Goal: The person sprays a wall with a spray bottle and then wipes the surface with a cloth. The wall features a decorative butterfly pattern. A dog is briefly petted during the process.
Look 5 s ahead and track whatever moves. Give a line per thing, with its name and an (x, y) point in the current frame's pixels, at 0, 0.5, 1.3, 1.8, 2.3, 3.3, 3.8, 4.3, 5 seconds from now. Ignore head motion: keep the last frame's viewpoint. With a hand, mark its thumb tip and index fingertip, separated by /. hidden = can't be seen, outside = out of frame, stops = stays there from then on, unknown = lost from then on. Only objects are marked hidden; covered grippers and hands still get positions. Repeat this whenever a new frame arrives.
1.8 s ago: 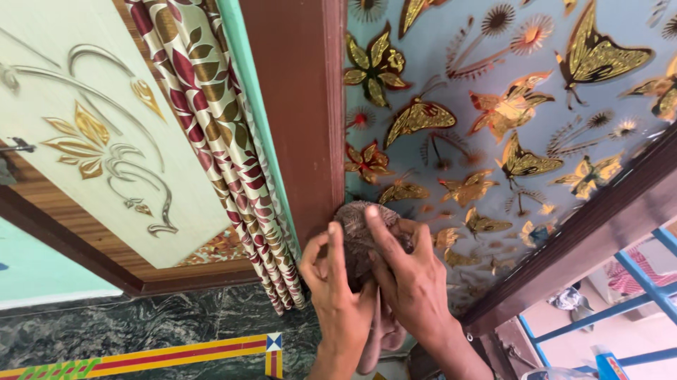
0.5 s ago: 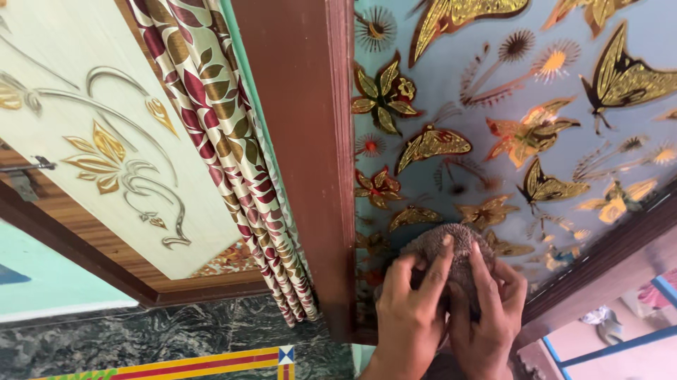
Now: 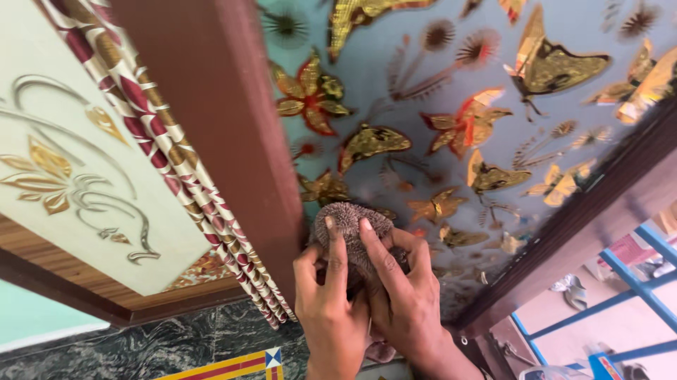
brown cleaning cloth: (354, 245) (480, 266) (531, 267) (501, 294) (404, 262) (346, 276) (396, 275) (485, 250) (478, 288)
left hand: (358, 285)/(337, 226) (470, 288)/(494, 248) (518, 292)/(553, 245) (495, 341)/(510, 271) (397, 296)/(393, 241) (345, 303)/(327, 266) (395, 296)/(390, 266) (479, 274)/(500, 241) (439, 326)/(477, 269)
right hand: (377, 276)/(368, 226) (491, 297)/(510, 260) (546, 289)/(570, 246) (513, 322)/(527, 268) (408, 288)/(416, 234) (349, 295)/(347, 261) (403, 289)/(406, 261) (495, 267)/(515, 235) (446, 319)/(497, 274)

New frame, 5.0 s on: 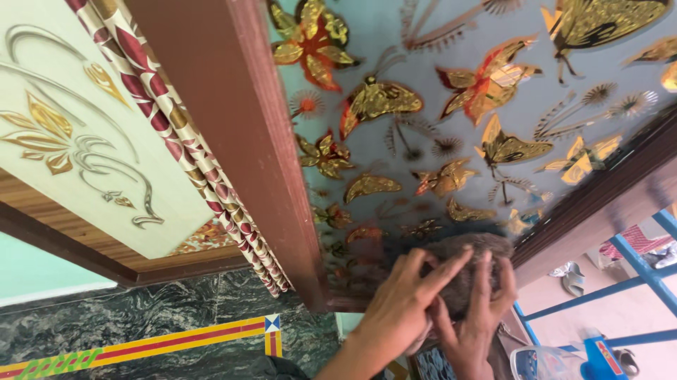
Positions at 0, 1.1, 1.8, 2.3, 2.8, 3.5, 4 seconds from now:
brown cleaning cloth: (465, 269) (363, 252) (361, 253) (387, 267) (420, 270) (371, 260) (402, 255)
left hand: (425, 304)/(466, 250) (304, 203)/(305, 179) (302, 209)/(306, 183) (284, 209)/(294, 179) (290, 204)/(295, 176) (287, 207)/(293, 180) (282, 209)/(290, 180)
right hand: (432, 296)/(486, 256) (339, 247)/(338, 226) (329, 246)/(324, 228) (371, 244)/(374, 243) (411, 269)/(450, 249) (367, 259)/(388, 231) (402, 258)/(434, 227)

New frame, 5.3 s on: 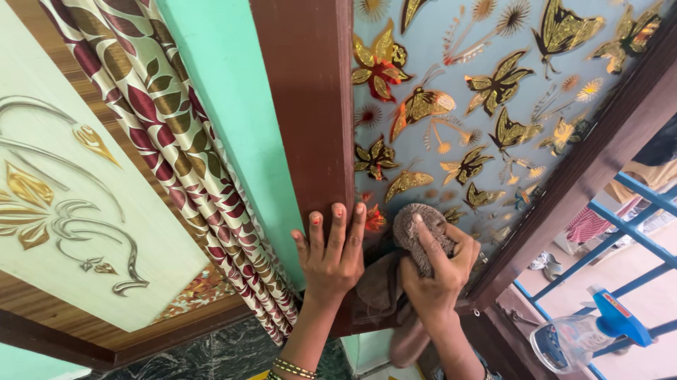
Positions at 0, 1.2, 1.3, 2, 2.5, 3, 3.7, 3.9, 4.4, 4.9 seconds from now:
brown cleaning cloth: (413, 259) (387, 289) (386, 287) (383, 266) (436, 263) (456, 252) (433, 270) (406, 263) (381, 304) (382, 306)
left hand: (354, 229)/(360, 205) (339, 239)/(342, 216) (340, 240)/(343, 216) (339, 237)/(340, 210) (341, 244)/(341, 214) (340, 245)/(340, 218) (338, 246)/(336, 217) stops
right hand: (408, 255)/(418, 217) (380, 293)/(365, 262) (380, 291)/(367, 261) (373, 267)/(367, 240) (434, 259)/(447, 232) (465, 241)/(491, 215) (439, 261)/(457, 235) (406, 257)/(408, 234) (373, 301)/(356, 283) (376, 305)/(358, 288)

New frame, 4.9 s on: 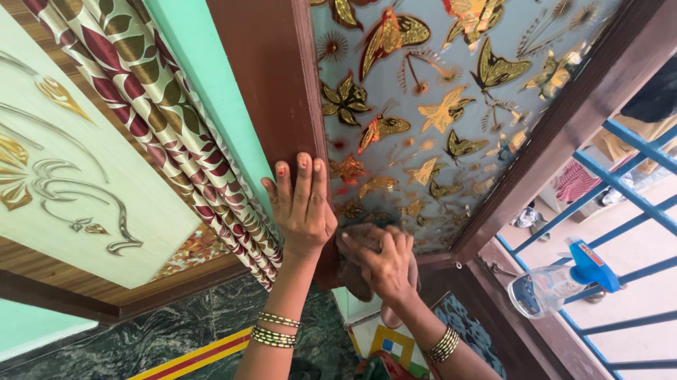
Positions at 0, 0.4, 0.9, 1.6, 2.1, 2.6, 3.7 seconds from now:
brown cleaning cloth: (368, 259) (375, 267) (387, 272) (456, 251) (400, 227) (377, 211) (458, 197)
left hand: (315, 191)/(316, 158) (320, 188)/(320, 156) (315, 193)/(311, 162) (312, 188)/(307, 155) (311, 193)/(308, 159) (310, 188)/(307, 155) (301, 196)/(296, 166)
right hand: (362, 258)/(344, 239) (358, 268)/(346, 249) (368, 288)/(358, 265) (454, 256)/(452, 236) (406, 226)/(401, 190) (379, 211)/(375, 177) (473, 172)/(509, 150)

